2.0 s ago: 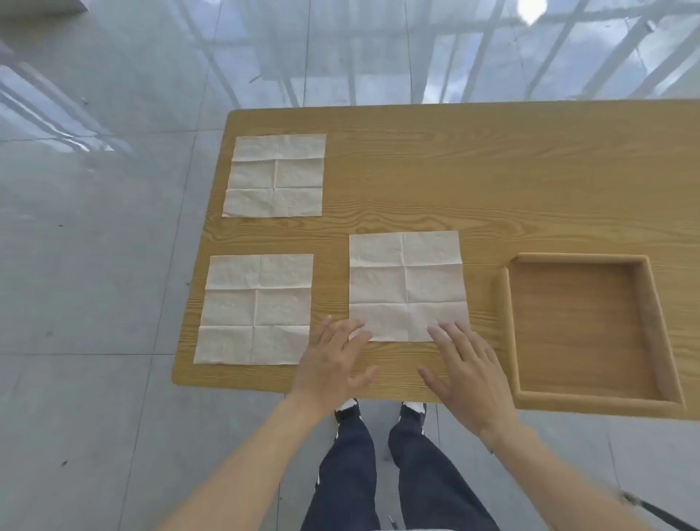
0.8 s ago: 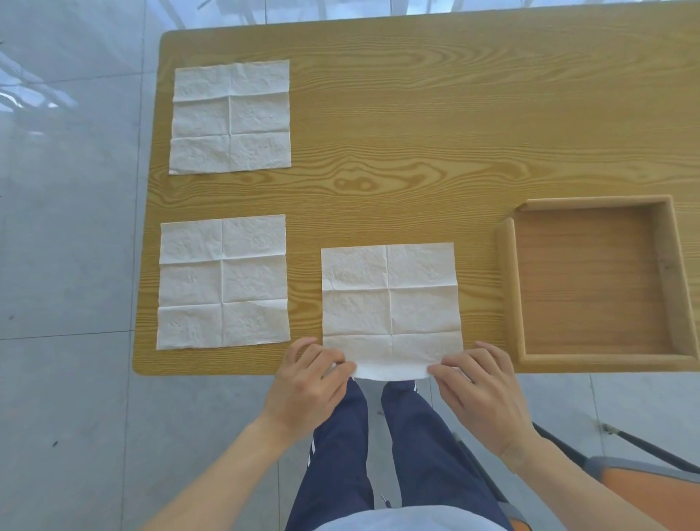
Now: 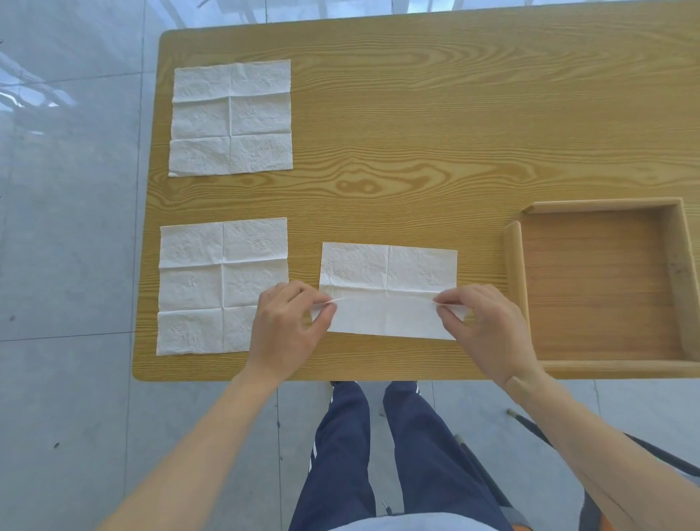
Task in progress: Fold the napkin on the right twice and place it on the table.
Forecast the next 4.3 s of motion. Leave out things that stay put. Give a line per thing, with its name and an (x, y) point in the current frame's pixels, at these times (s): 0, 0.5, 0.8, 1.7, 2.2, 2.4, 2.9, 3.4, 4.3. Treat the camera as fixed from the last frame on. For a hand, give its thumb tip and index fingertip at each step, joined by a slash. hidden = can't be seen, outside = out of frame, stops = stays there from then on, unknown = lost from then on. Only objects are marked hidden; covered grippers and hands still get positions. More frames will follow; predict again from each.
left hand: (330, 304)/(325, 305) (328, 289)/(326, 290) (327, 288)/(324, 288) (334, 289)/(330, 280) (330, 280)/(328, 280) (325, 272)/(324, 273) (323, 312)/(328, 315) (391, 322)/(381, 284) (355, 321)/(335, 279)
right hand: (443, 313)/(439, 306) (440, 297)/(435, 291) (443, 297)/(441, 283) (433, 293)/(436, 290) (439, 292)/(440, 293) (453, 286)/(450, 285) (449, 323)/(442, 320) (399, 320)/(399, 282) (432, 312)/(455, 273)

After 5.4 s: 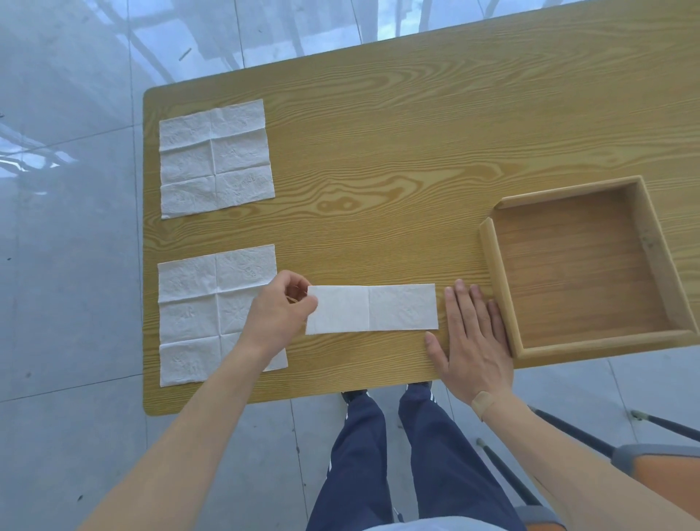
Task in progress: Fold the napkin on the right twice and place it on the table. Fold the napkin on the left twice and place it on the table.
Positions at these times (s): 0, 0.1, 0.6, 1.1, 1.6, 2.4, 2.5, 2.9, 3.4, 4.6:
white paper napkin: (371, 308) (372, 307) (413, 305) (416, 303) (402, 304) (386, 256) stops
white paper napkin: (218, 313) (218, 313) (218, 313) (218, 313) (218, 313) (218, 313) (218, 313) (218, 313) (218, 313) (222, 335)
left hand: (314, 297)/(310, 291) (321, 295)/(316, 290) (408, 295)/(401, 288) (430, 297)/(417, 291) (408, 363)/(400, 315) (392, 305)/(385, 261) (390, 309)/(383, 267) (351, 364)/(337, 330) (234, 417)/(223, 381) (172, 413)/(179, 390)
right hand: (432, 331)/(455, 289) (431, 331)/(455, 289) (430, 332)/(453, 289) (430, 330)/(454, 288) (429, 330)/(453, 288) (430, 331)/(454, 289) (429, 332)/(452, 289) (405, 345)/(413, 314) (298, 398)/(305, 361) (287, 399)/(261, 380)

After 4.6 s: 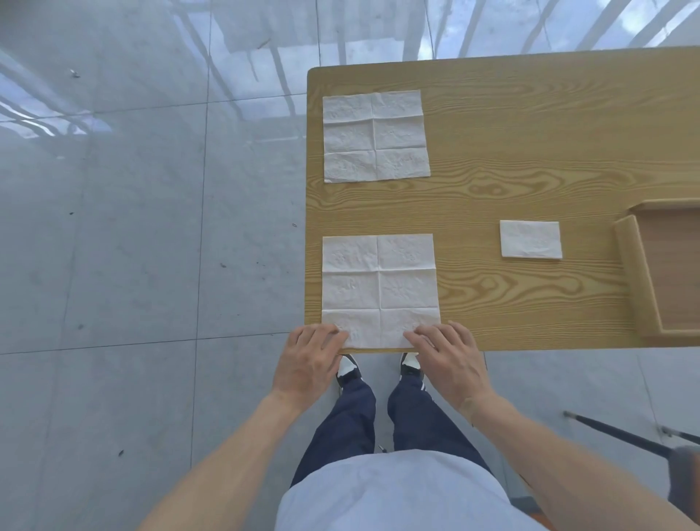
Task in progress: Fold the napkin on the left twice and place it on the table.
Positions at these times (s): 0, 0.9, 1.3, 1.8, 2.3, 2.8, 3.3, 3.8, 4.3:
white paper napkin: (380, 290) (381, 290) (381, 282) (381, 282) (381, 282) (380, 282) (384, 276) (386, 274) (383, 291)
left hand: (331, 354)/(341, 334) (329, 319)/(332, 316) (327, 290)/(333, 285) (327, 293)/(330, 285) (343, 291)/(343, 277) (345, 282)/(344, 281) (343, 272)/(344, 274) (343, 290)/(345, 292) (345, 309)/(346, 308)
right hand: (433, 353)/(415, 333) (434, 318)/(429, 315) (427, 290)/(423, 288) (427, 290)/(425, 284) (416, 290)/(416, 272) (414, 283)/(416, 281) (422, 272)/(423, 272) (430, 291)/(428, 286) (430, 311)/(420, 303)

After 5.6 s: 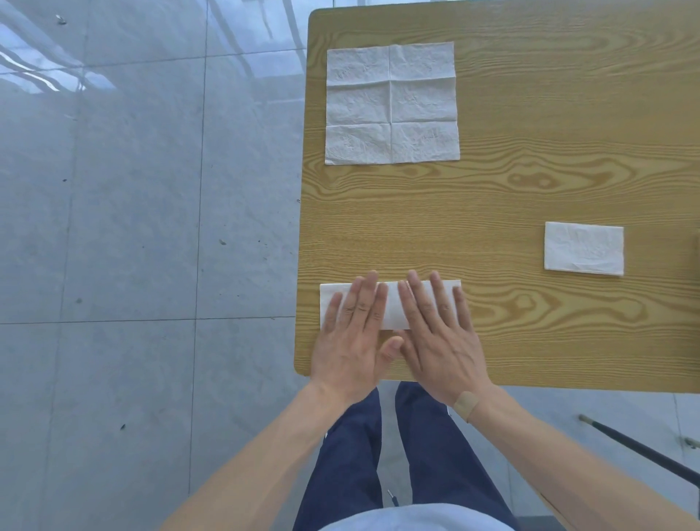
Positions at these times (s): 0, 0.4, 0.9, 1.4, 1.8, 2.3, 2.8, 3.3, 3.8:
white paper napkin: (392, 305) (387, 306) (389, 305) (388, 304) (391, 303) (440, 302) (435, 297) (425, 299) (422, 299)
left hand: (396, 332)/(375, 286) (352, 328)/(333, 289) (344, 309)/(330, 269) (342, 307)/(333, 294) (354, 296)/(345, 295) (442, 301)/(435, 293) (471, 299)/(440, 292) (399, 285)/(386, 261) (396, 292)/(396, 276)
right hand: (400, 328)/(408, 283) (431, 324)/(445, 281) (462, 318)/(477, 279) (469, 321)/(486, 278) (468, 322)/(486, 278) (470, 321)/(486, 278) (470, 318)/(487, 278) (468, 314)/(484, 280) (428, 314)/(448, 278)

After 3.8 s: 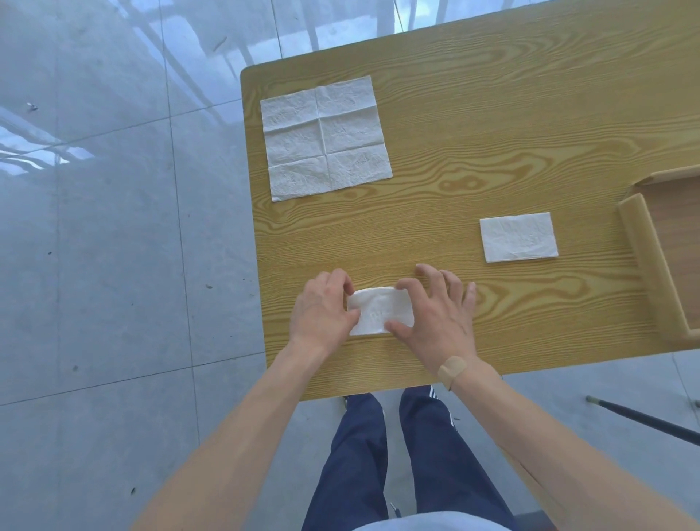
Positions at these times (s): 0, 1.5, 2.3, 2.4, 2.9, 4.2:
white paper napkin: (380, 310) (491, 274) (522, 246) (520, 244) (514, 241) (508, 243)
left hand: (354, 307)/(350, 293) (457, 268)/(456, 264) (498, 240)/(496, 237) (494, 240)/(494, 236) (488, 239)/(487, 237) (482, 237)/(482, 231)
right hand: (388, 323)/(401, 286) (526, 261)/(527, 255) (558, 241)/(557, 234) (556, 240)/(554, 232) (553, 234)/(560, 232) (546, 232)/(557, 233)

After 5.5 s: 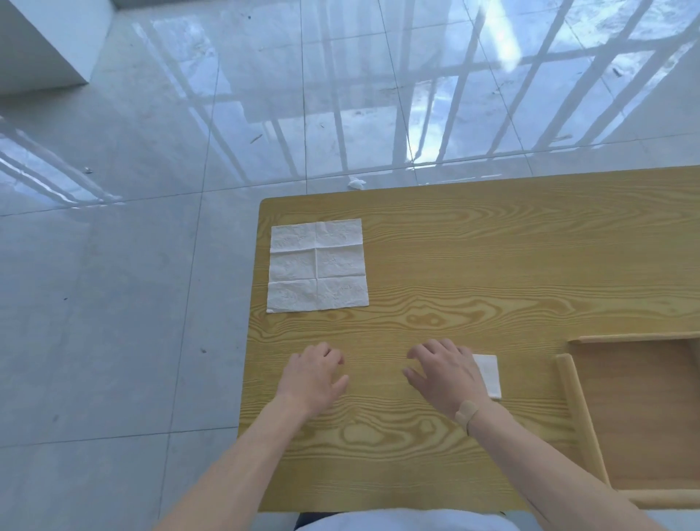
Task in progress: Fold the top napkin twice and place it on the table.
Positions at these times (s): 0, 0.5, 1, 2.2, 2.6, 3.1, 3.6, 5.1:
white paper napkin: (317, 264) (317, 264) (316, 265) (319, 277) (312, 292) (314, 293) stops
left hand: (345, 370)/(338, 357) (274, 335)/(273, 324) (275, 316)/(274, 305) (289, 324)/(288, 309) (281, 319)/(281, 316) (271, 302)/(272, 298) (270, 301)/(268, 291) (272, 287)/(271, 285)
right hand: (401, 364)/(406, 353) (340, 334)/(346, 324) (348, 316)/(347, 299) (335, 305)/(334, 304) (350, 319)/(351, 318) (353, 302)/(352, 305) (353, 299)/(355, 290) (357, 291)/(358, 290)

